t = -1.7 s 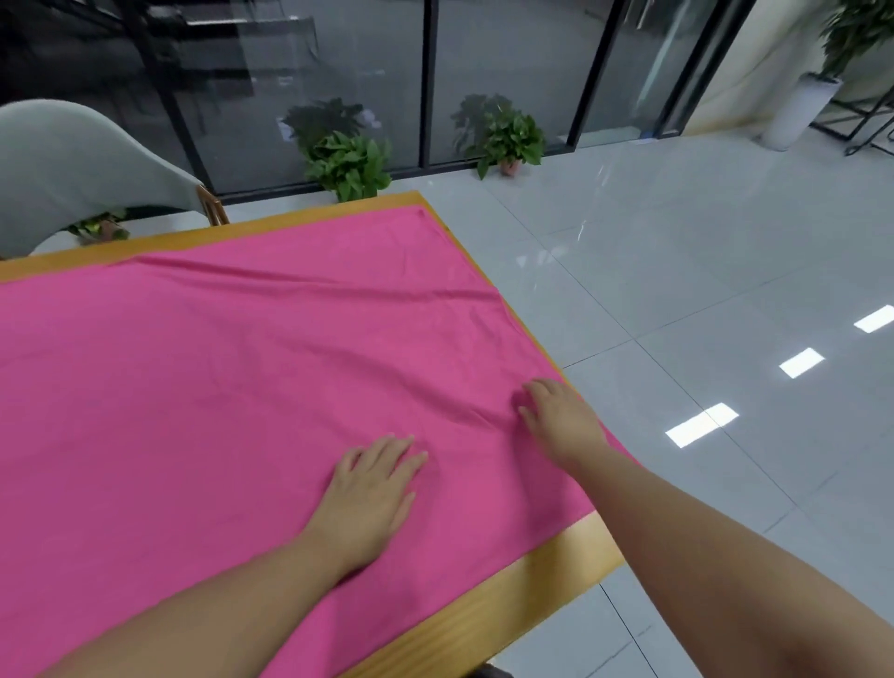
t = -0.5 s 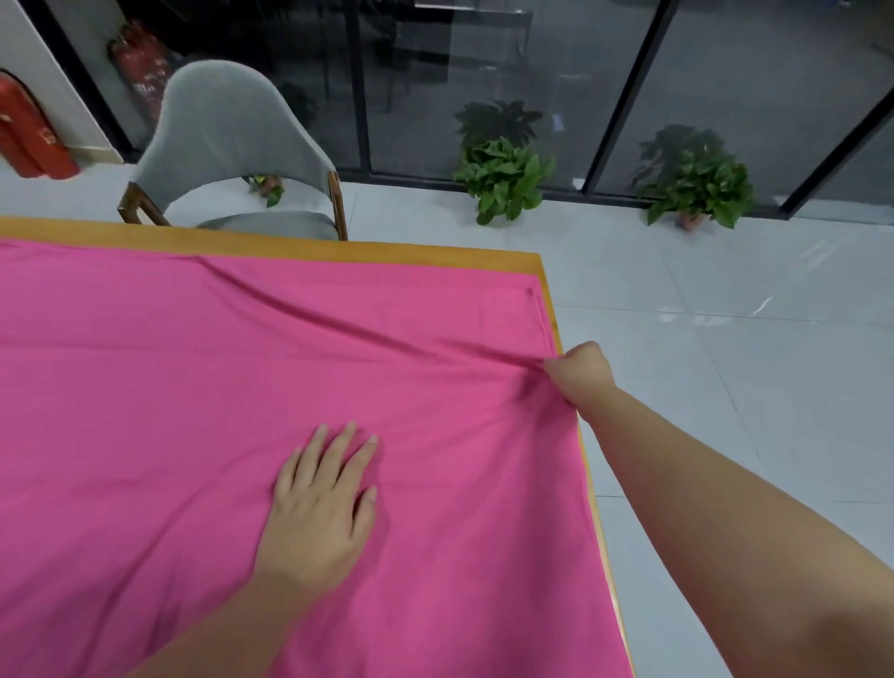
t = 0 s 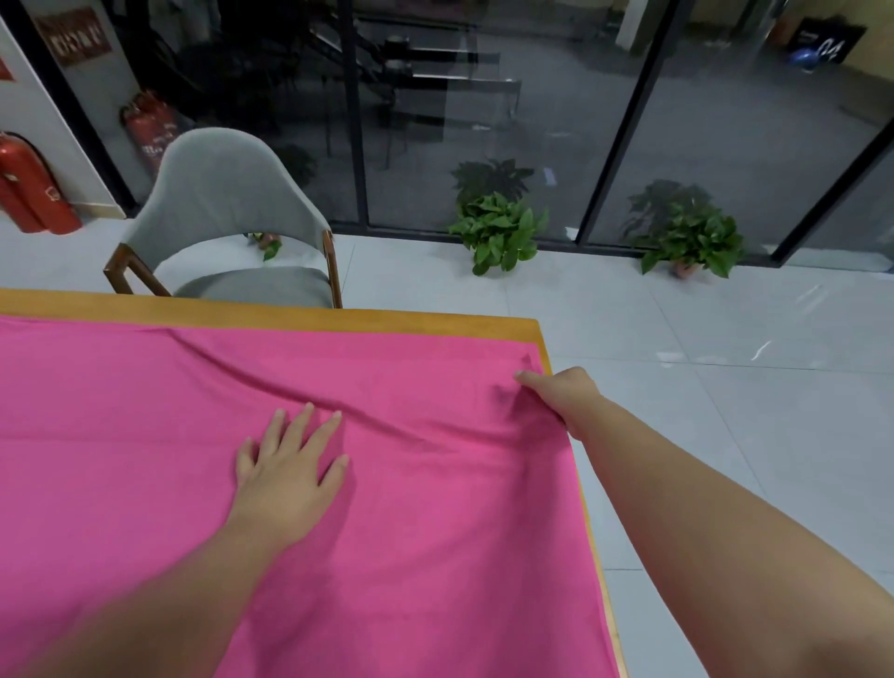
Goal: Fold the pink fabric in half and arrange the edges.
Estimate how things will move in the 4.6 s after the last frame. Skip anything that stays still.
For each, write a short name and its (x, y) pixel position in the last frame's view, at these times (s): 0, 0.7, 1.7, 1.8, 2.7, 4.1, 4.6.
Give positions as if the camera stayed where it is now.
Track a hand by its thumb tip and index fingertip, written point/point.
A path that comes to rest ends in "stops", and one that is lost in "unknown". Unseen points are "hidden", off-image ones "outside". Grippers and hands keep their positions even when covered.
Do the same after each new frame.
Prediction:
flat pink fabric sheet: (237, 510) (324, 488) (273, 492) (272, 491) (278, 482) (366, 478) (360, 482)
left hand: (342, 450)/(336, 405) (338, 411)/(335, 368) (304, 349)/(296, 326) (302, 337)/(289, 332) (302, 318)/(291, 334) (390, 326)/(391, 328) (370, 327)/(383, 321)
right hand: (509, 374)/(538, 384) (538, 336)/(539, 337) (481, 427)/(506, 389) (479, 425)/(507, 390) (480, 429)/(507, 390) (535, 336)/(541, 344) (541, 344)/(543, 347)

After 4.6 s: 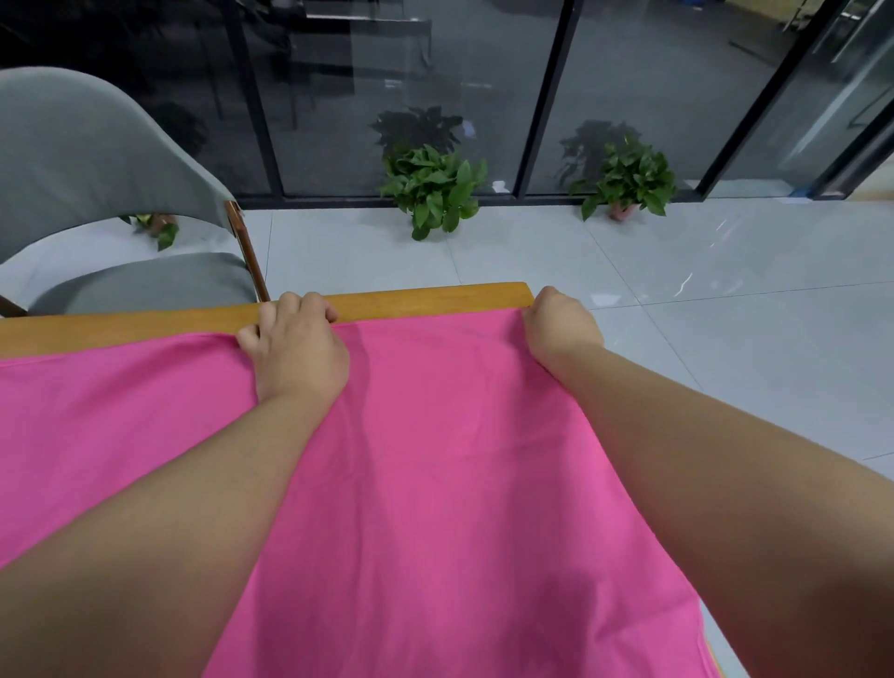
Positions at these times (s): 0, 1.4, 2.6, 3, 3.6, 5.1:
flat pink fabric sheet: (335, 538) (397, 608) outside outside outside outside
left hand: (312, 323)/(329, 311) (520, 371)/(513, 329) (607, 589)/(576, 505) (593, 577)/(569, 496) outside outside/(176, 612)
right hand: (538, 313)/(540, 316) (613, 549)/(619, 538) outside outside outside outside/(338, 604)

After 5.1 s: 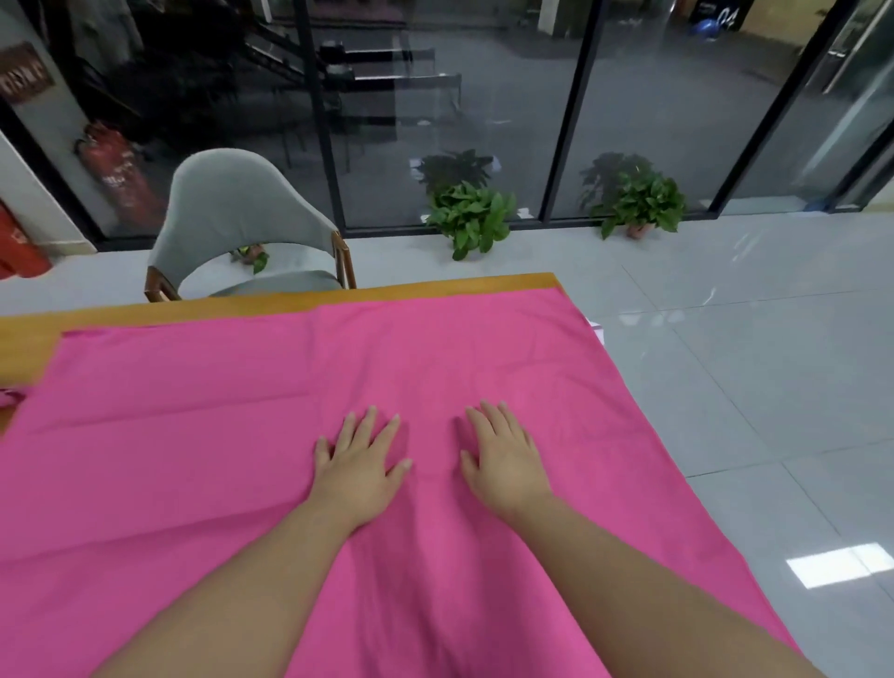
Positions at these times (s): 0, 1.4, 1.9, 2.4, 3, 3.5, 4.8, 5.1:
flat pink fabric sheet: (363, 447) (327, 433) (326, 435) (306, 427) (298, 434) (294, 432) (286, 478) (304, 496)
left hand: (407, 452)/(395, 407) (254, 306)/(257, 313) (241, 310)/(237, 305) (196, 321)/(195, 324) (158, 320)/(154, 329) (145, 317)/(137, 326) (273, 456)/(279, 415) (267, 614)/(285, 556)
right hand: (467, 446)/(469, 401) (435, 380)/(448, 347) (434, 381)/(444, 347) (321, 373)/(318, 347) (294, 371)/(304, 343) (291, 373)/(302, 344) (287, 403)/(299, 370) (340, 567)/(341, 513)

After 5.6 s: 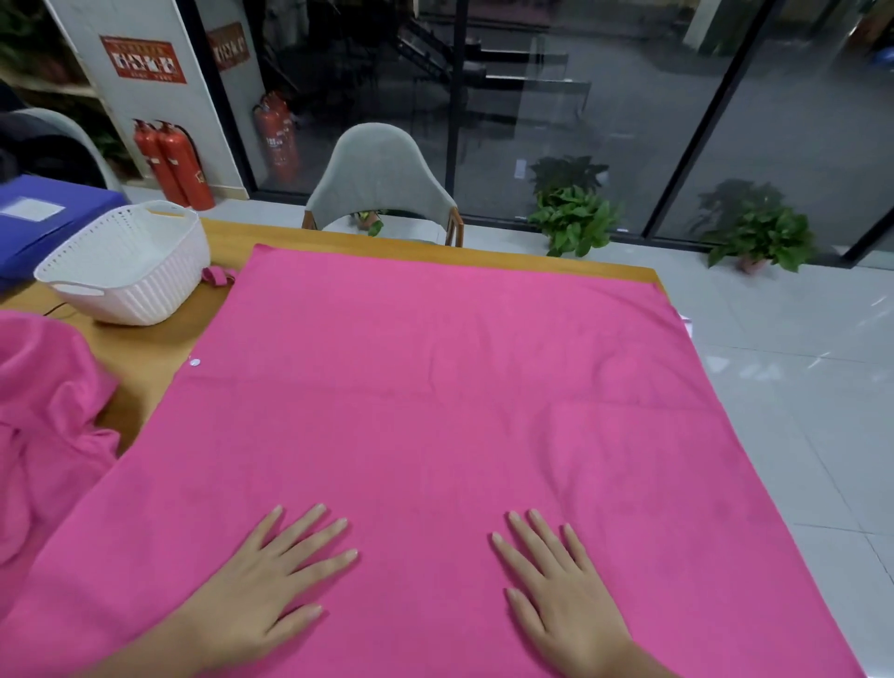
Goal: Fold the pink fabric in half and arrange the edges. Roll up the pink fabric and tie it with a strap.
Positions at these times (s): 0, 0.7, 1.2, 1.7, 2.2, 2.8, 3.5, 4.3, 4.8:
flat pink fabric sheet: (454, 412) (449, 440) (431, 448) (405, 444) (401, 445) (368, 491) (341, 400) (411, 352) (405, 353)
left hand: (321, 610)/(351, 548) (172, 609)/(147, 559) outside/(108, 642) (94, 671)/(135, 635) (67, 561)/(47, 575) (32, 498)/(31, 509) (94, 269)/(109, 278) (236, 275)/(237, 286) (239, 261)/(234, 271)
right hand: (512, 593)/(497, 534) outside/(535, 644) outside (452, 670)/(444, 652) outside/(519, 651) (560, 663)/outside (529, 343)/(538, 359) (487, 318)/(492, 323) (489, 291)/(497, 300)

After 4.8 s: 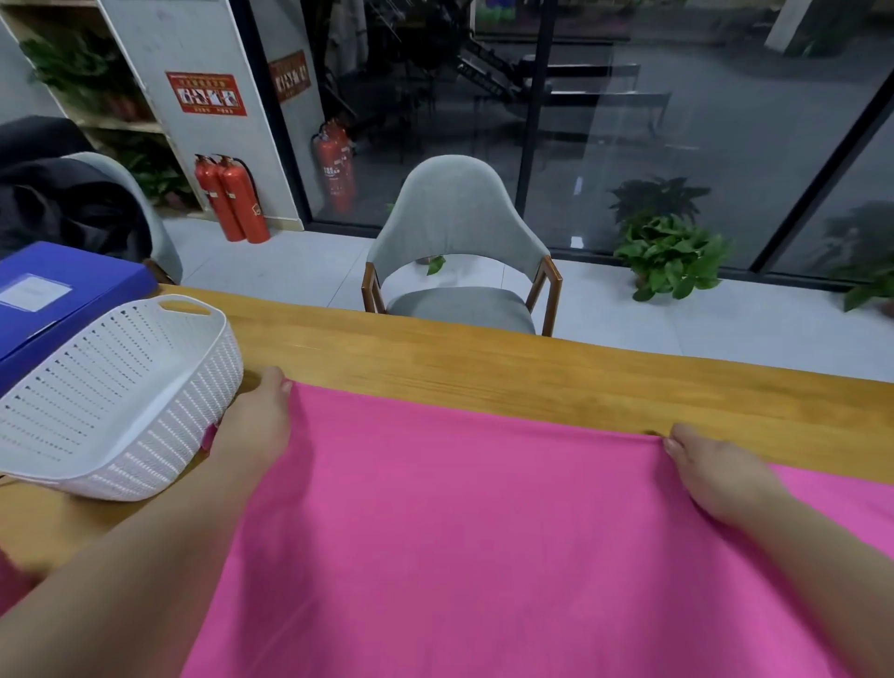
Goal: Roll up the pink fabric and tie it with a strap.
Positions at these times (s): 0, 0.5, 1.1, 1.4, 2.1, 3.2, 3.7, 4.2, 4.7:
flat pink fabric sheet: (538, 559) (552, 565) (601, 637) outside outside outside outside outside outside
left hand: (280, 382)/(273, 395) (284, 396)/(277, 383) outside/(555, 592) outside/(545, 676) outside (750, 556)/(723, 496) outside outside outside
right hand: (666, 438)/(682, 454) (665, 440)/(695, 450) outside outside outside outside outside outside outside

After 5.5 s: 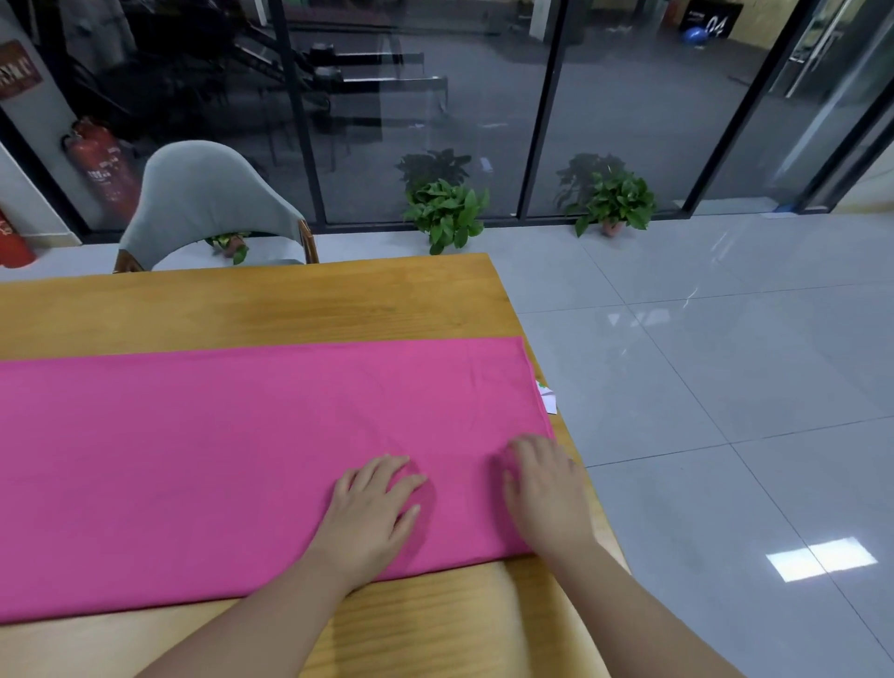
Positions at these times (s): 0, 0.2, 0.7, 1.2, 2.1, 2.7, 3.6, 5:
flat pink fabric sheet: (237, 461) (238, 463) (225, 466) (235, 463) (206, 483) (196, 527) (217, 513) (226, 518)
left hand: (415, 508)/(422, 480) (404, 511)/(409, 453) (380, 590)/(383, 538) (337, 575)/(403, 510) (246, 578)/(321, 513) outside/(317, 669) (303, 557)/(311, 528) outside
right hand: (510, 475)/(508, 459) (487, 506)/(486, 449) (462, 598)/(458, 553) (423, 593)/(420, 557) (537, 642)/(502, 575) (431, 661)/(419, 576) (432, 466)/(426, 437) (236, 556)/(269, 514)

